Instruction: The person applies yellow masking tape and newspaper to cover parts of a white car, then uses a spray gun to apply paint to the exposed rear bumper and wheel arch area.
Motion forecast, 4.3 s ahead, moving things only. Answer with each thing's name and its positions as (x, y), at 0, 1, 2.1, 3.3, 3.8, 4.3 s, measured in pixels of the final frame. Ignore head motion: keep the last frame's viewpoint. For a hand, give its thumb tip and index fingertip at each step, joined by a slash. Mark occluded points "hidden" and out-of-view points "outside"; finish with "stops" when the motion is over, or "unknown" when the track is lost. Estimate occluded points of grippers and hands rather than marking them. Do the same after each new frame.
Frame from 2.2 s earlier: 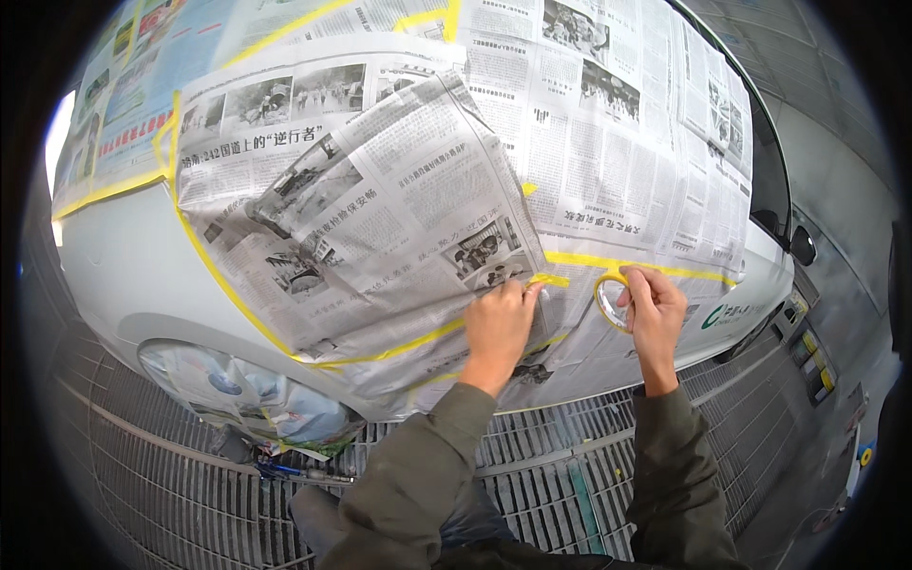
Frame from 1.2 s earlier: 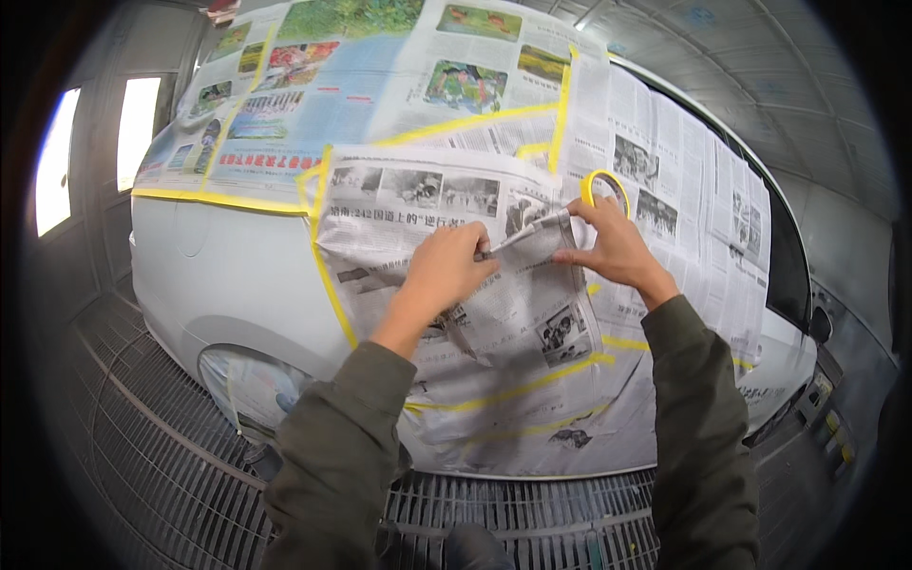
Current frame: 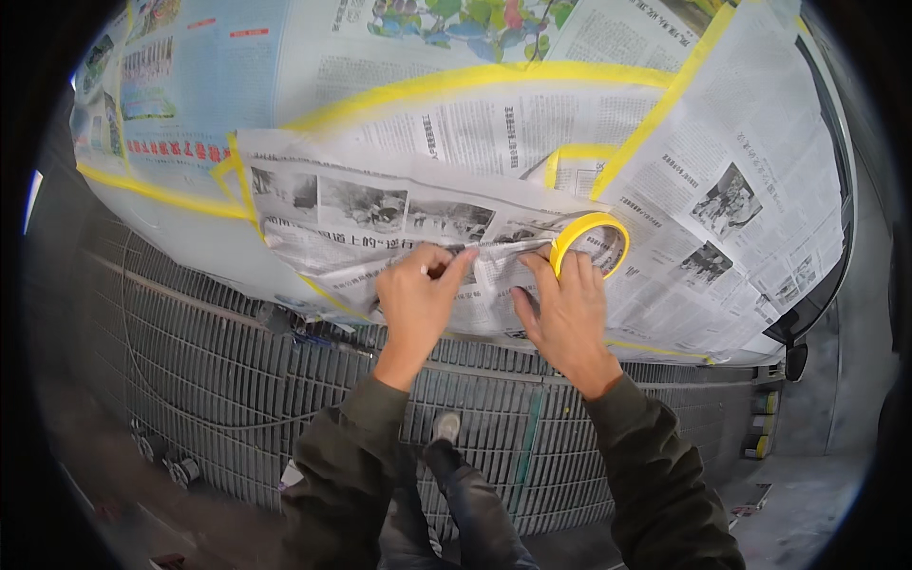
yellow masking tape roll: (590, 248) (630, 295) (670, 323) (590, 282) (602, 246) (615, 278)
left hand: (464, 258)/(449, 266) (486, 241)/(475, 243) (553, 256)/(538, 261) (293, 196)/(298, 197) (263, 126)/(263, 135) (263, 130)/(259, 140)
right hand: (524, 294)/(530, 258) (624, 298)/(628, 283) (681, 336)/(677, 324) (591, 299)/(587, 264) (593, 236)/(605, 249) (579, 258)/(598, 270)

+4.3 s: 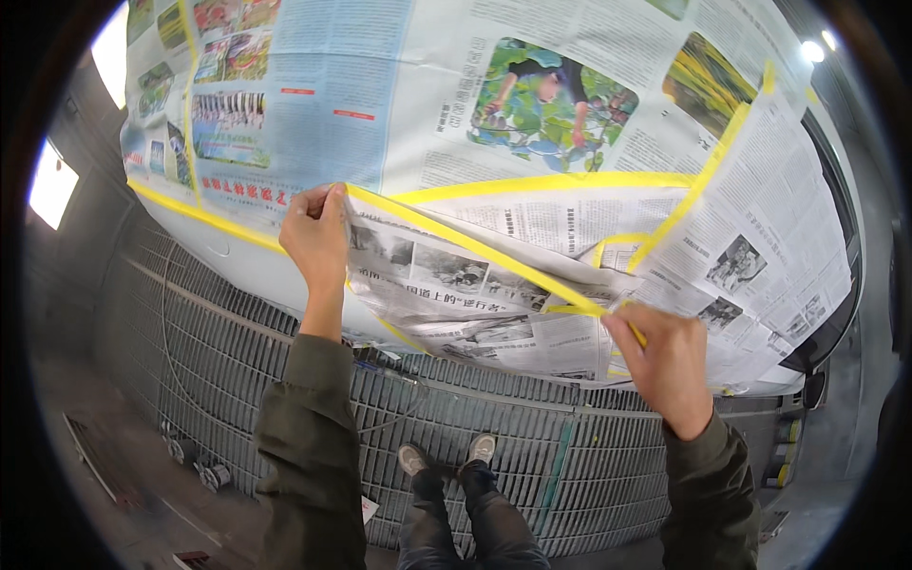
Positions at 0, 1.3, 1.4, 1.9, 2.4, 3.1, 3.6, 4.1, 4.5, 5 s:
yellow masking tape roll: (637, 335) (612, 288) (636, 301) (662, 385) (626, 388) (597, 418) (490, 469) (429, 503) (413, 515) (410, 513)
left hand: (337, 187)/(331, 194) (564, 245)/(551, 244) (564, 244)/(552, 243) (594, 256)/(569, 247) (539, 240)/(501, 229) (300, 273)/(280, 268) (461, 454)/(473, 444) (409, 490)/(421, 502) (396, 500)/(408, 509) (393, 502)/(405, 510)
right hand: (611, 320)/(624, 328) (599, 276)/(607, 283) (623, 276)/(625, 279) (644, 366)/(643, 365) (630, 389)/(628, 388) (606, 411)/(597, 413) (488, 449)/(479, 429) (385, 334)/(375, 311) (386, 297)/(388, 291) (381, 347)/(355, 334)

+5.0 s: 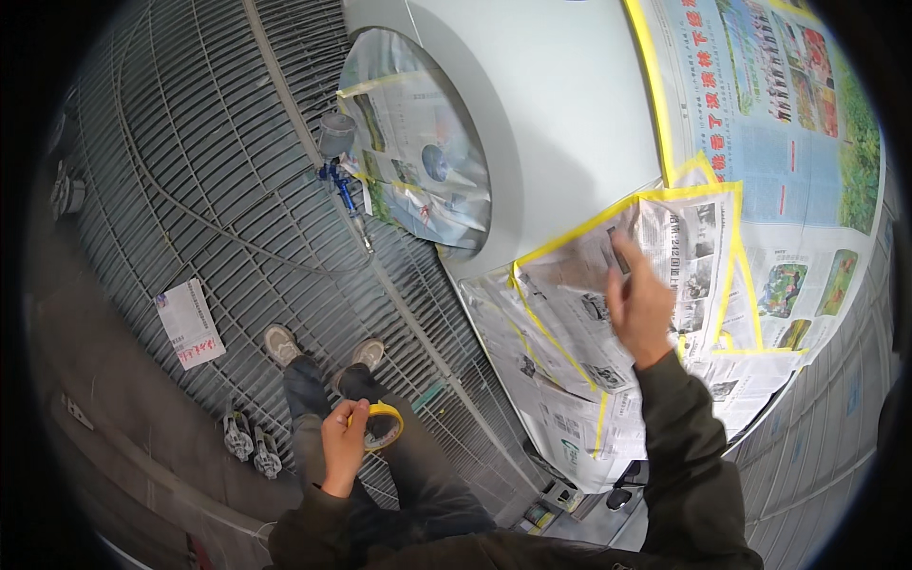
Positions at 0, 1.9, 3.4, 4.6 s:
yellow masking tape roll: (379, 426) (339, 434) hidden hidden
left hand: (361, 403)/(366, 418) (338, 457)/(340, 455) unknown
right hand: (615, 270)/(618, 240) (518, 261)/(510, 276) (446, 322)/(445, 323) (347, 219)/(361, 204)

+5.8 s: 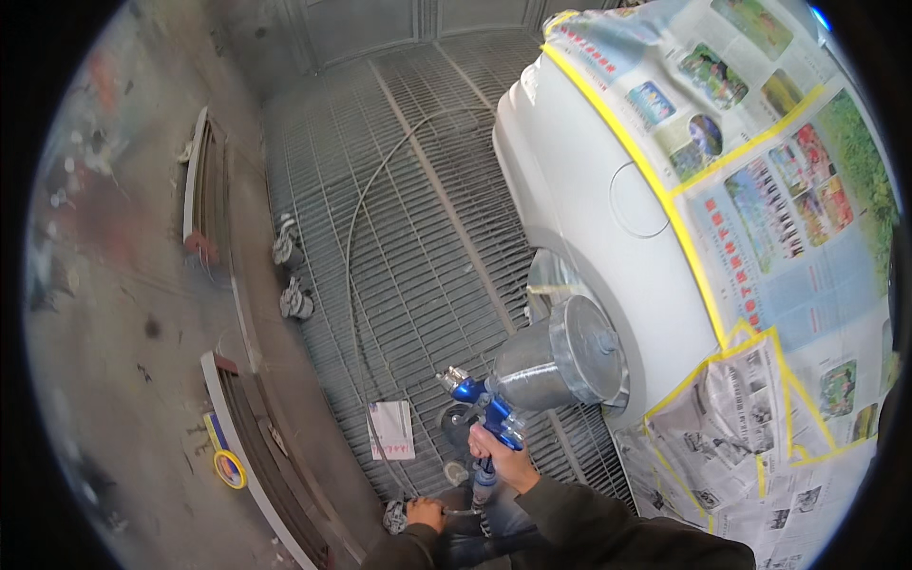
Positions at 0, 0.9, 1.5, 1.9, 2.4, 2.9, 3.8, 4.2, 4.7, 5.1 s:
blue spray gun with grey cup: (492, 403) (682, 352) (514, 121) (412, 98) (431, 100) (426, 128) (349, 63) (360, 45) (379, 51) (386, 69)
grey air hose: (453, 513) (457, 407) (372, 274) (348, 256) (350, 261) (345, 286) (314, 194) (296, 184) (312, 154) (321, 163)
left hand: (446, 516)/(441, 508) (427, 359)/(406, 357) (376, 237)/(354, 231) (357, 233)/(338, 217) (354, 238)/(335, 223) (353, 263)/(331, 248) (308, 175)/(305, 165) (282, 155)/(272, 150) (316, 107)/(301, 102) (330, 113)/(315, 102)
right hand: (471, 428)/(474, 441) (641, 379)/(648, 356) (465, 134)/(483, 121) (402, 84)/(441, 63) (417, 96)/(460, 54) (424, 115)/(472, 78) (341, 50)/(369, 30) (349, 32)/(373, 19) (364, 34)/(393, 23) (367, 49)/(402, 45)

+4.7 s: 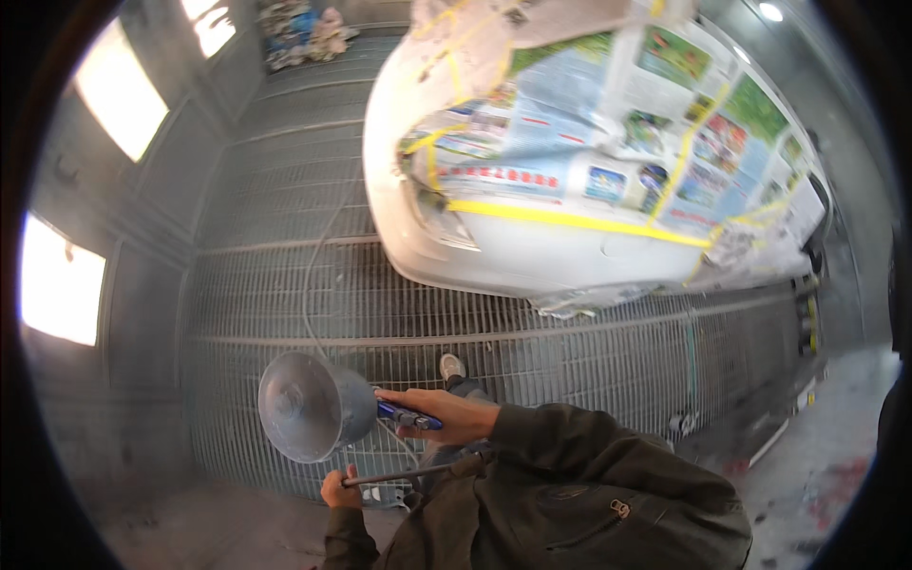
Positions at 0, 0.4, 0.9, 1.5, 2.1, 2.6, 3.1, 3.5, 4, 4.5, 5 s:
blue spray gun with grey cup: (385, 409) (430, 409) (619, 389) (718, 358) (686, 351) (663, 339) (660, 331) (656, 328) (664, 318) (657, 320) (675, 318)
grey air hose: (392, 477) (403, 469) (501, 460) (559, 458) (546, 388) (581, 359) (585, 355) (586, 360) (592, 355) (572, 357) (574, 357)
left hand: (353, 470)/(343, 487) (364, 455)/(353, 472) (467, 441)/(452, 455) (521, 442)/(508, 458) (517, 359)/(511, 377) (572, 340)/(566, 352) (575, 344)/(570, 353) (577, 351)/(572, 360) (580, 359)/(580, 357) (564, 342)/(559, 351) (562, 338)/(557, 355)
right hand: (399, 437)/(374, 391) (445, 438)/(430, 390) (621, 411)/(618, 372) (717, 370)/(703, 363) (685, 356)/(679, 350) (660, 341)/(657, 336) (654, 333)/(650, 330) (651, 330)/(648, 327) (660, 318)/(658, 316) (653, 322)/(650, 319) (671, 321)/(665, 322)

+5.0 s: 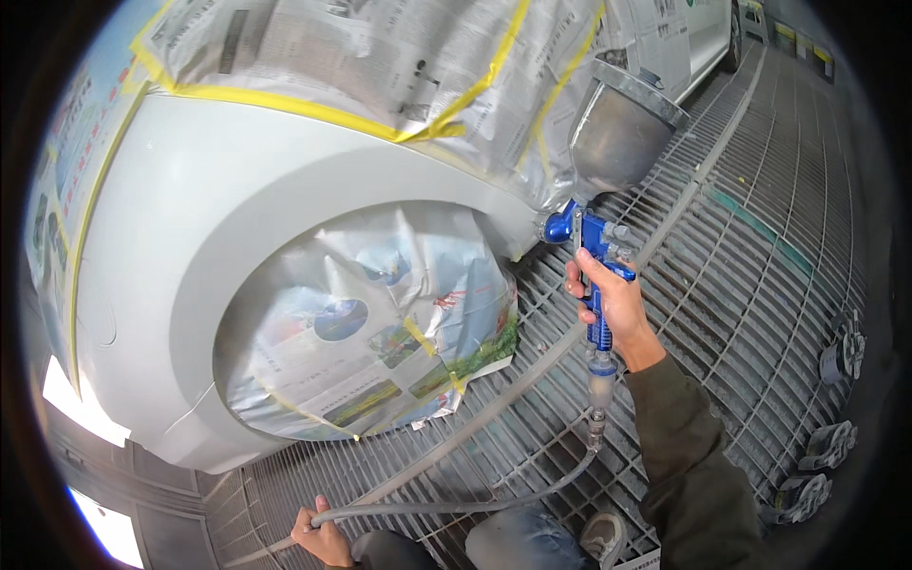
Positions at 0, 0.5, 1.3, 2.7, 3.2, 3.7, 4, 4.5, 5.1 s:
blue spray gun with grey cup: (584, 228) (478, 181) (553, 303) (241, 441) (193, 522) (197, 537) (159, 494) (96, 459) (72, 436)
grey air hose: (420, 507) (406, 533) (394, 519) outside (144, 546) outside outside outside outside
left hand: (313, 496)/(318, 529) (301, 505)/(310, 538) (315, 543)/outside (292, 568)/(282, 569) outside outside outside outside (208, 566)/outside
right hand: (580, 249)/(574, 269) (490, 230)/(459, 237) (533, 325)/(530, 327) (251, 473)/(245, 451) (201, 554)/(202, 518) (209, 569)/(218, 543) (174, 527)/(186, 508) (101, 481)/(123, 478) (77, 449)/(86, 445)

